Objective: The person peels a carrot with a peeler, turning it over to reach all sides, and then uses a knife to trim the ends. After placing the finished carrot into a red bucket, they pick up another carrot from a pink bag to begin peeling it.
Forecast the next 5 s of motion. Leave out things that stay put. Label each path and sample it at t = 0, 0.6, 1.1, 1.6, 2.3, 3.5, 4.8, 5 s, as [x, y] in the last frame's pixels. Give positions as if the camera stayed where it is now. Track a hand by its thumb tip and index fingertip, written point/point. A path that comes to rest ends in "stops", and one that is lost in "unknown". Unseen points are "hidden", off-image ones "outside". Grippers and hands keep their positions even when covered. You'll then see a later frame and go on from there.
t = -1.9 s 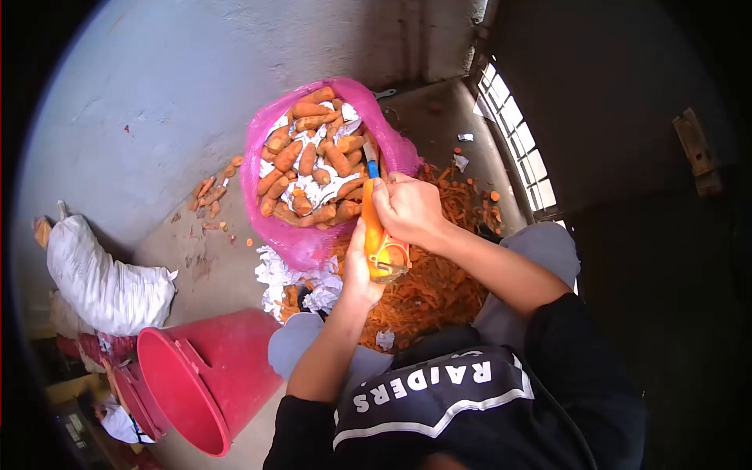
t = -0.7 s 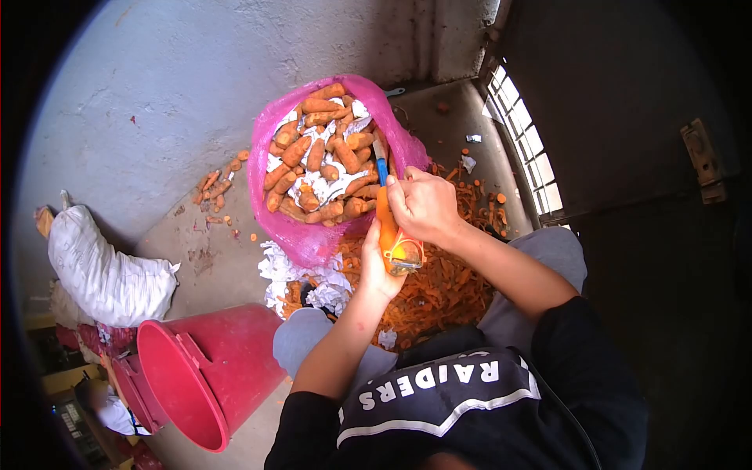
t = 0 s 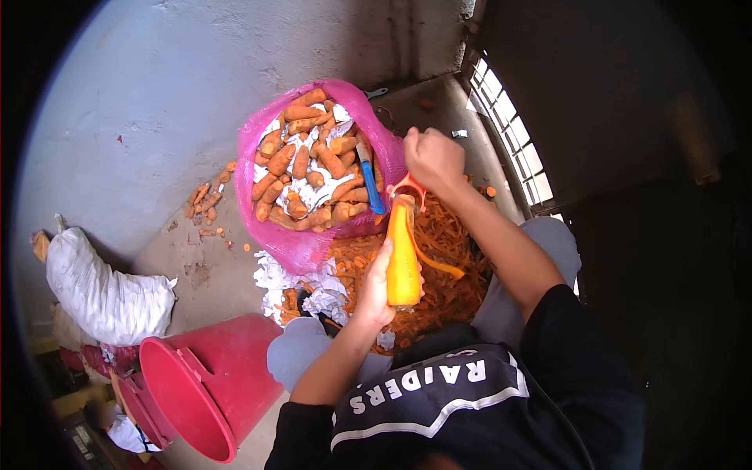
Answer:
large orange carrot: [403, 253] [375, 238] [381, 234] [406, 254] [378, 244] stops
orange Y-shaped peeler: [409, 184] [386, 241] [393, 243] [416, 167] [388, 250] [391, 249] [389, 248] [389, 256]
left hand: [385, 241]/[411, 247] [352, 226]/[380, 220] [360, 222]/[384, 216] [388, 244]/[413, 251] [364, 228]/[385, 223] stops
right hand: [413, 131]/[420, 150] [370, 182]/[382, 201] [373, 189]/[386, 206] [423, 115]/[430, 135] [363, 199]/[372, 211] [370, 194]/[385, 214] [365, 195]/[377, 209] [363, 206]/[378, 218]

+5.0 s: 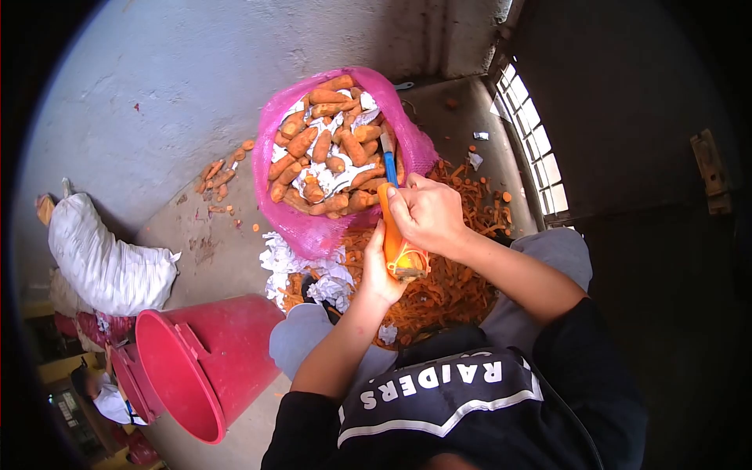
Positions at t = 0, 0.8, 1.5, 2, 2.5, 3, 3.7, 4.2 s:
large orange carrot: [397, 235] [402, 244] [416, 248] [389, 237] [409, 245] [393, 235] [434, 263] [409, 250]
orange Y-shaped peeler: [411, 248] [428, 187] [430, 180] [411, 238] [418, 206] [410, 234] [445, 153] [442, 168]
left hand: [380, 219]/[407, 215] [384, 229]/[415, 230] [396, 230]/[425, 235] [370, 222]/[398, 219] [392, 225]/[420, 233] [373, 220]/[406, 220] [415, 245]/[438, 257] [388, 228]/[426, 230]
right hand: [391, 195]/[403, 209] [433, 126]/[435, 150] [438, 125]/[441, 143] [390, 184]/[407, 200] [415, 147]/[423, 168] [399, 175]/[411, 196] [456, 102]/[459, 122] [454, 107]/[458, 127]

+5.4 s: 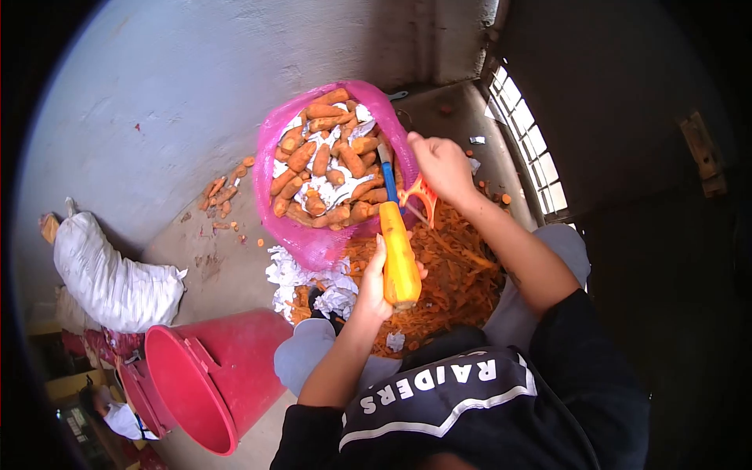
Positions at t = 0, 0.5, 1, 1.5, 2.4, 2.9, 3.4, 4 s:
large orange carrot: [398, 255] [392, 249] [408, 256] [401, 248] [400, 247] [398, 247] [416, 268] [394, 252]
orange Y-shaped peeler: [421, 190] [407, 254] [429, 173] [410, 239] [413, 267] [410, 255] [426, 186] [411, 261]
left hand: [373, 238]/[408, 237] [365, 230]/[403, 226] [385, 239]/[419, 246] [381, 231]/[411, 234] [382, 229]/[411, 224] [376, 230]/[406, 229] [396, 252]/[426, 261] [376, 238]/[406, 239]
right hand: [412, 135]/[425, 164] [382, 202]/[399, 217] [438, 117]/[438, 139] [393, 183]/[411, 201] [391, 214]/[403, 227] [387, 199]/[400, 217] [424, 130]/[431, 149] [388, 210]/[400, 224]

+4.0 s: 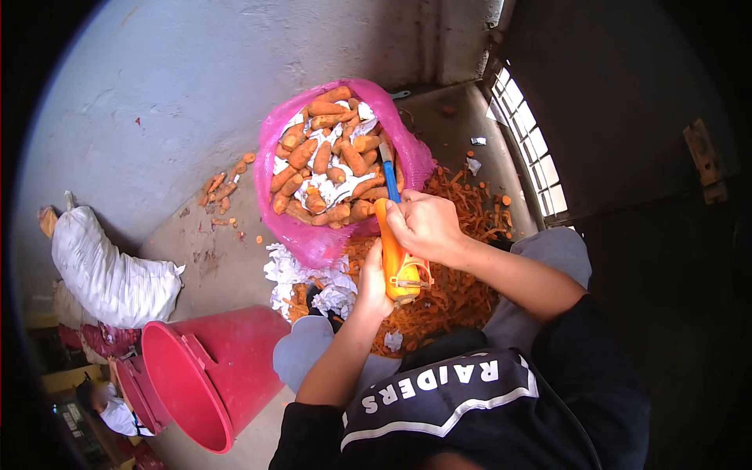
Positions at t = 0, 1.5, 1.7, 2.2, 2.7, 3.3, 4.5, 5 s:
large orange carrot: [395, 251] [414, 266] [414, 267] [400, 248] [414, 267] [414, 263] [413, 273] [407, 259]
orange Y-shaped peeler: [412, 261] [426, 185] [429, 178] [413, 249] [424, 186] [421, 194] [454, 148] [416, 225]
left hand: [377, 237]/[407, 239] [396, 254]/[418, 258] [392, 253]/[426, 261] [377, 235]/[407, 236] [393, 253]/[427, 254] [393, 250]/[426, 253] [391, 258]/[425, 259] [385, 245]/[420, 249]
right hand: [390, 209]/[402, 223] [430, 131]/[435, 148] [439, 121]/[444, 143] [396, 193]/[405, 210] [432, 127]/[437, 151] [425, 140]/[428, 157] [478, 99]/[468, 121] [399, 166]/[413, 186]

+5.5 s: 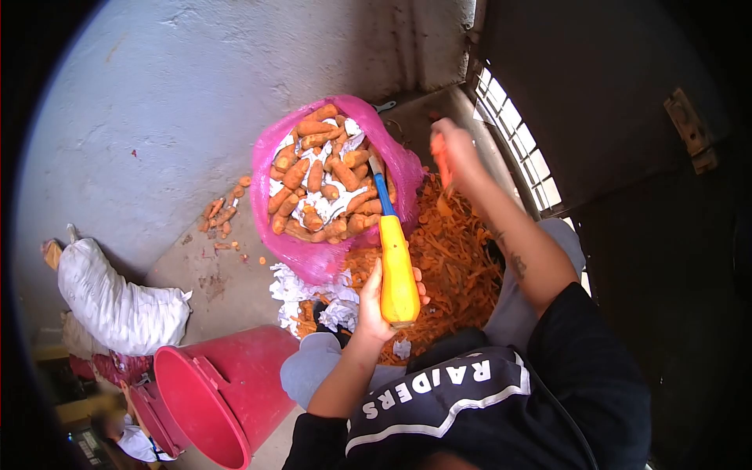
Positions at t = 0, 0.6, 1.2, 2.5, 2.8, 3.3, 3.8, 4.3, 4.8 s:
large orange carrot: [397, 271] [402, 271] [394, 258] [394, 260] [383, 250] [396, 257] [386, 251] [391, 246] [388, 254]
orange Y-shaped peeler: [441, 154] [405, 220] [408, 215] [416, 180] [401, 249] [403, 215] [401, 241] [404, 223] [405, 229]
left hand: [376, 260]/[406, 256] [383, 261]/[414, 267] [372, 248]/[403, 246] [373, 248]/[403, 243] [361, 237]/[387, 229] [375, 244]/[403, 248] [364, 240]/[391, 234] [369, 236]/[397, 235] [367, 245]/[395, 243]
right hand: [438, 122]/[430, 145] [391, 167]/[403, 181] [380, 169]/[394, 184] [421, 121]/[420, 147] [377, 195]/[393, 213] [389, 162]/[404, 181] [379, 187]/[396, 205] [387, 168]/[402, 188] [390, 173]/[404, 193]

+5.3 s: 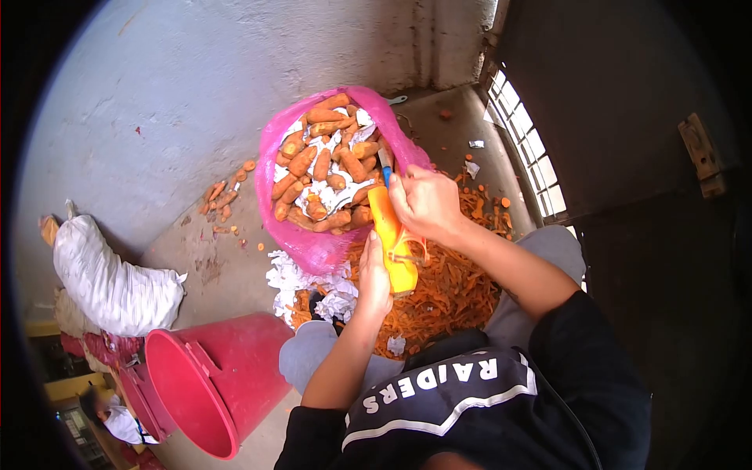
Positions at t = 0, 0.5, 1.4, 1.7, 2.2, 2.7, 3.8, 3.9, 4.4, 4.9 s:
large orange carrot: [391, 242] [394, 251] [400, 256] [389, 247] [408, 257] [391, 246] [391, 248] [394, 248] [410, 255] [394, 247]
orange Y-shaped peeler: [409, 236] [417, 208] [426, 175] [405, 260] [412, 198] [413, 237] [406, 255] [404, 256] [419, 177] [412, 233]
left hand: [373, 234]/[391, 226] [372, 240]/[402, 238] [377, 243]/[406, 238] [369, 233]/[394, 228] [387, 244]/[412, 242] [368, 236]/[393, 231] [370, 231]/[395, 224] [373, 231]/[397, 226] [387, 242]/[414, 243] [371, 235]/[400, 232]
right hand: [396, 180]/[408, 196] [414, 148]/[421, 173] [435, 119]/[437, 147] [386, 202]/[403, 221] [409, 141]/[418, 162] [389, 181]/[405, 202] [381, 200]/[397, 217] [380, 202]/[398, 219] [430, 120]/[430, 140] [394, 173]/[407, 196]

